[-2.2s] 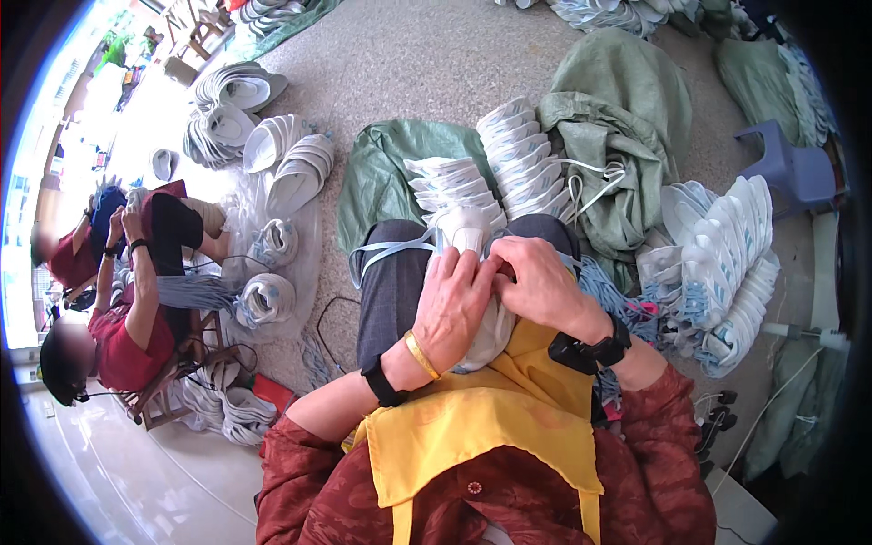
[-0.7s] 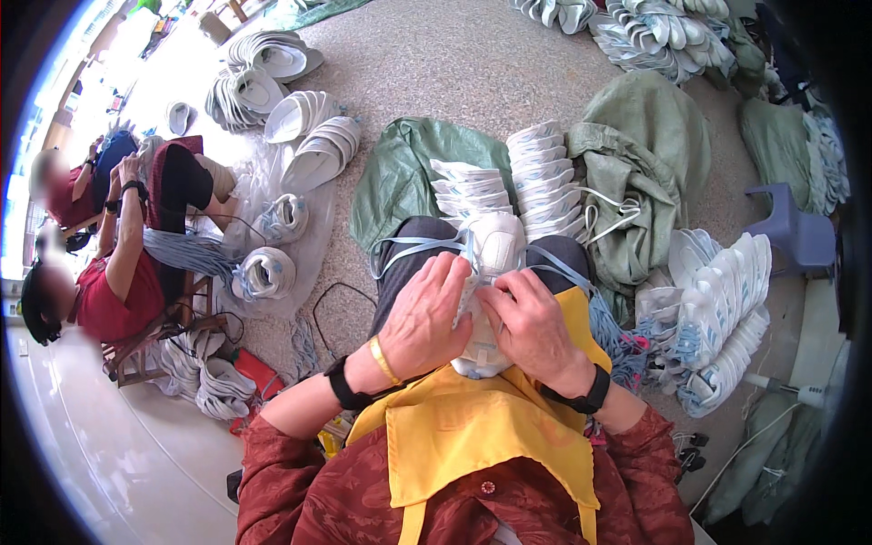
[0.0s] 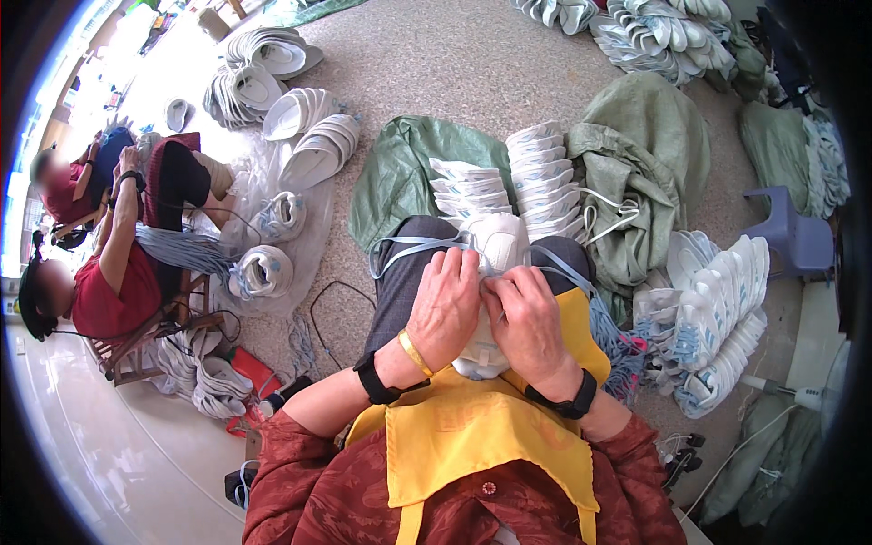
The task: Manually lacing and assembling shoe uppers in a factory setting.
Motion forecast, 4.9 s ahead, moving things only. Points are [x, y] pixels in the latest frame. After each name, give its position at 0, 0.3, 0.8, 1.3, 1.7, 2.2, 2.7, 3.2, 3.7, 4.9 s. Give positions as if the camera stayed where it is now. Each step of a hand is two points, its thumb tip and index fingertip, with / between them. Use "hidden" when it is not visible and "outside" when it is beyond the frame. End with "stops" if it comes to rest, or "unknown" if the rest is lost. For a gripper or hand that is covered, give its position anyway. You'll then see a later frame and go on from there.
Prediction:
light blue shoelace: [461, 247] [462, 246] [461, 247] [465, 251] [474, 262] [496, 286] [497, 285] [500, 284] [515, 284] [527, 267]
left hand: [471, 289]/[473, 270] [477, 291]/[478, 270] [476, 298]/[483, 276] [472, 280]/[473, 273] [472, 293]/[471, 286] [467, 295]/[469, 280] [479, 324]/[488, 321] [493, 326]/[493, 325] [506, 314]/[517, 307] [522, 280]/[518, 283]
right hand: [488, 294]/[491, 287] [487, 288]/[494, 288] [490, 289]/[493, 283] [490, 283]/[494, 282] [487, 285]/[494, 285] [518, 345]/[532, 350] [529, 335]/[544, 323] [542, 297]/[544, 291] [536, 303]/[532, 294] [530, 277]/[526, 266]

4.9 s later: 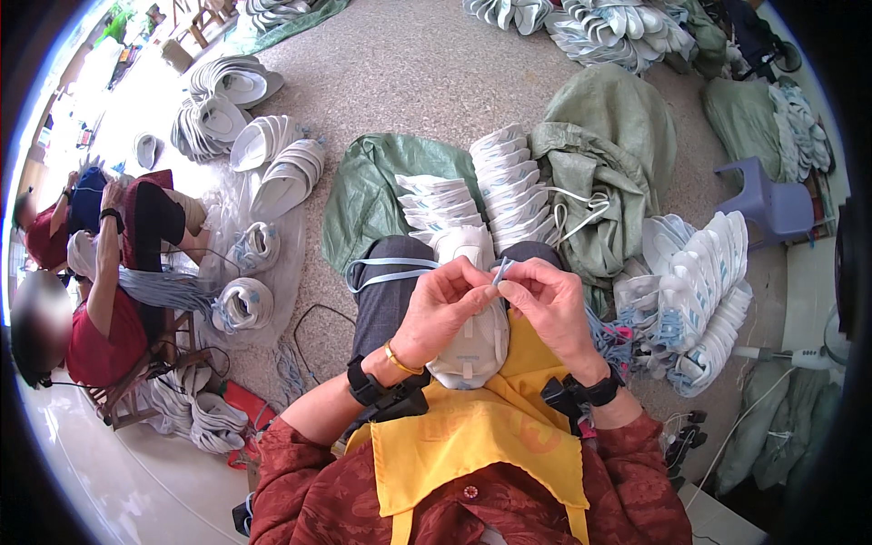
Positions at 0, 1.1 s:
left hand: [492, 290]/[489, 293] [462, 302]/[463, 268]

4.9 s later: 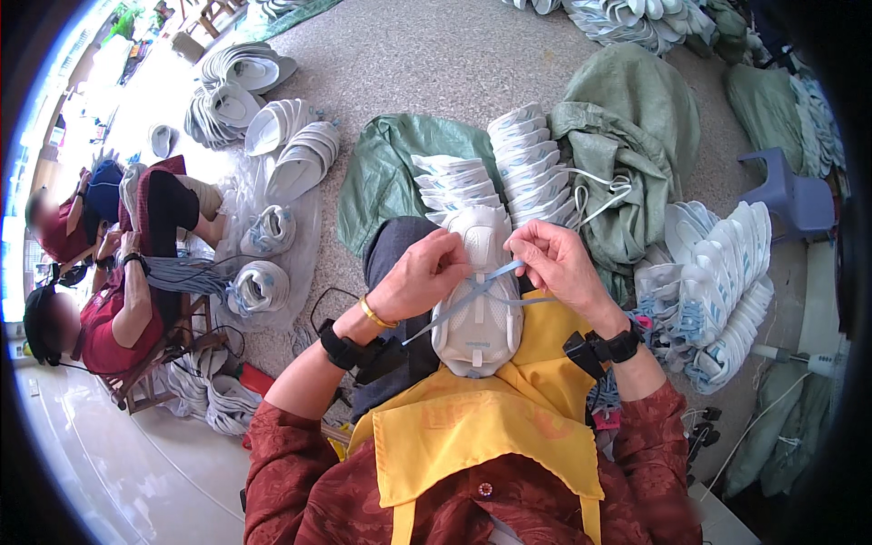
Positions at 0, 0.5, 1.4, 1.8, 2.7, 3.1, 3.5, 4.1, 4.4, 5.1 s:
left hand: [465, 268]/[454, 268] [456, 263]/[452, 269] [455, 265]/[451, 269] [452, 274]/[448, 265] [456, 291]/[451, 280] [460, 310]/[450, 297] [450, 306]/[437, 300] [412, 342]/[400, 336] [414, 331]/[402, 324] [335, 318]/[329, 316]
right hand: [511, 243]/[507, 249] [505, 237]/[506, 246] [501, 230]/[509, 245] [522, 271]/[530, 266] [587, 327]/[588, 326] [523, 274]/[520, 255] [514, 260]/[512, 252] [508, 294]/[510, 278] [510, 304]/[512, 291] [602, 302]/[601, 295]

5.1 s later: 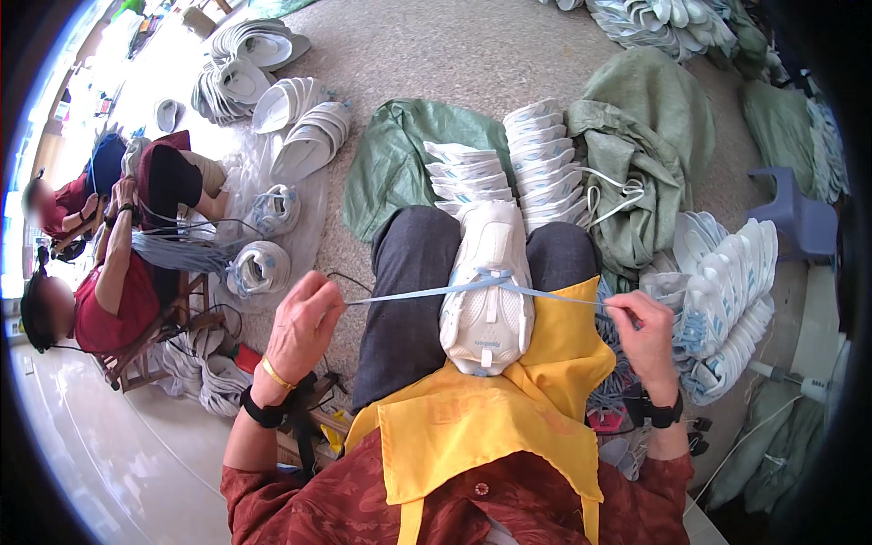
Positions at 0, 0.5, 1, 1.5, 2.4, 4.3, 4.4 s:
left hand: [341, 306]/[334, 304] [238, 293]/[233, 294] [172, 288]/[169, 292] [144, 290]/[144, 294] [101, 193]/[100, 192] [459, 266]/[436, 263] [459, 268]/[437, 264]
right hand: [612, 307]/[612, 301] [691, 319]/[690, 314] [731, 330]/[730, 326] [758, 338]/[757, 332] [750, 261]/[749, 260] [529, 284]/[528, 282] [533, 284]/[532, 282]

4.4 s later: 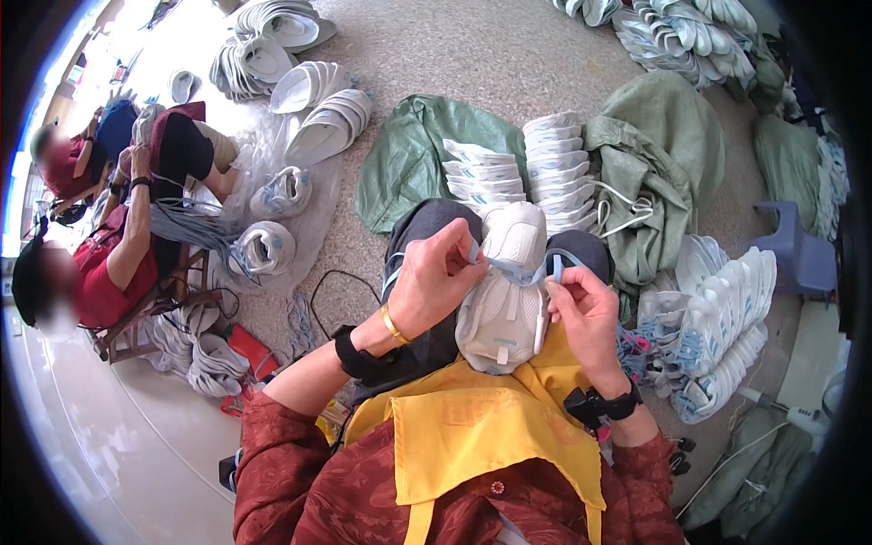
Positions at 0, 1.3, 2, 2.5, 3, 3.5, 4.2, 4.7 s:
left hand: [478, 264]/[458, 259] [480, 263]/[458, 258] [484, 269]/[477, 264] [486, 269]/[481, 267] [487, 269]/[481, 267] [484, 292]/[483, 271] stops
right hand: [549, 287]/[547, 285] [540, 275]/[541, 274] [536, 297]/[547, 274] [547, 296]/[548, 280] [541, 308]/[539, 301] [541, 294]/[539, 286] [539, 296]/[536, 284] [545, 296]/[544, 288]

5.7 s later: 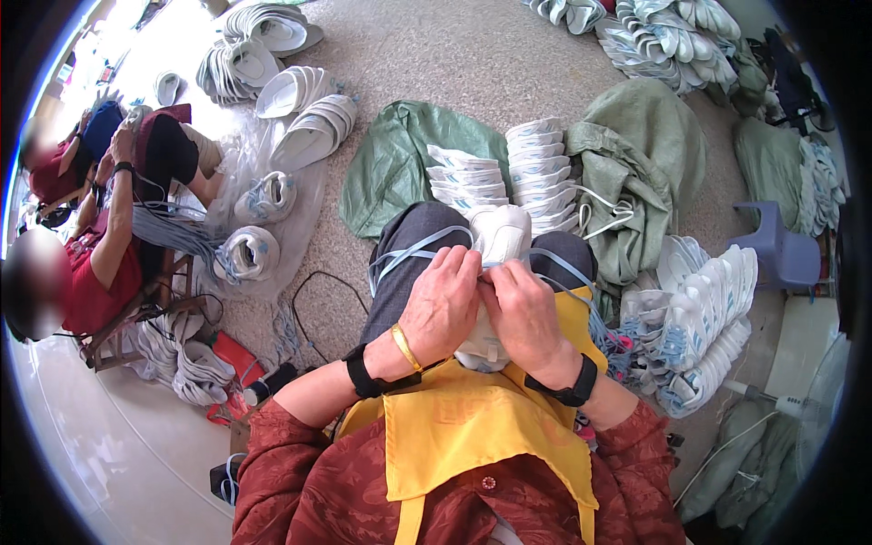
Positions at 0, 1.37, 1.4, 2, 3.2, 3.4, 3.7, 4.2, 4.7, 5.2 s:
light blue shoelace: [486, 267] [498, 280] [495, 280] [502, 276] [506, 277] [505, 278] [504, 279] [504, 286] [504, 286] [503, 279]
left hand: [472, 283]/[477, 270] [297, 256]/[295, 271] [265, 252]/[264, 268] [474, 264]/[457, 243] [460, 285]/[455, 282] [463, 290]/[451, 289] [473, 288]/[462, 279] [490, 281]/[478, 276] [491, 278]/[476, 272] [480, 286]/[471, 276]
right hand: [484, 285]/[489, 280] [678, 340]/[676, 350] [695, 346]/[693, 354] [537, 306]/[541, 292] [537, 295]/[538, 301] [547, 305]/[552, 315] [580, 337]/[582, 344] [602, 365]/[603, 371] [609, 367]/[611, 374] [562, 299]/[560, 279]

